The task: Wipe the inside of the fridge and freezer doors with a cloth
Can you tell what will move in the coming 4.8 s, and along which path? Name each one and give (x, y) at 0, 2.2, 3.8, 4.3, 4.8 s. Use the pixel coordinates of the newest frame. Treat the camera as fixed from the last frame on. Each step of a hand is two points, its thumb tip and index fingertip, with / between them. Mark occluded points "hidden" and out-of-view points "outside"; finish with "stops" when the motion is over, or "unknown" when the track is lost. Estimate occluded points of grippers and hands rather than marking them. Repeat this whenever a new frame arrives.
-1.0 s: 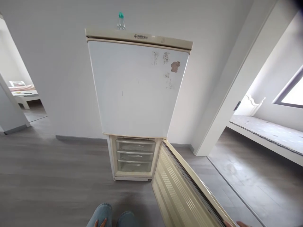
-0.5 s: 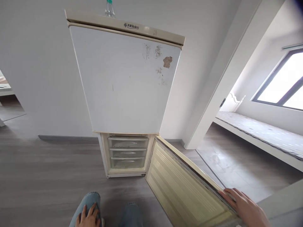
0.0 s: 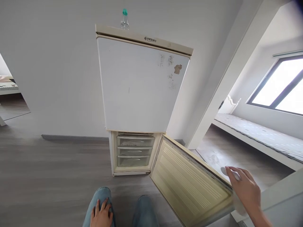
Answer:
white cleaning cloth: (237, 194) (137, 208) (141, 201) (142, 201) (143, 205)
left hand: (111, 212)/(112, 206) (123, 189)/(127, 183) (114, 195)/(120, 195) (114, 197)/(120, 192) (119, 207)/(121, 209)

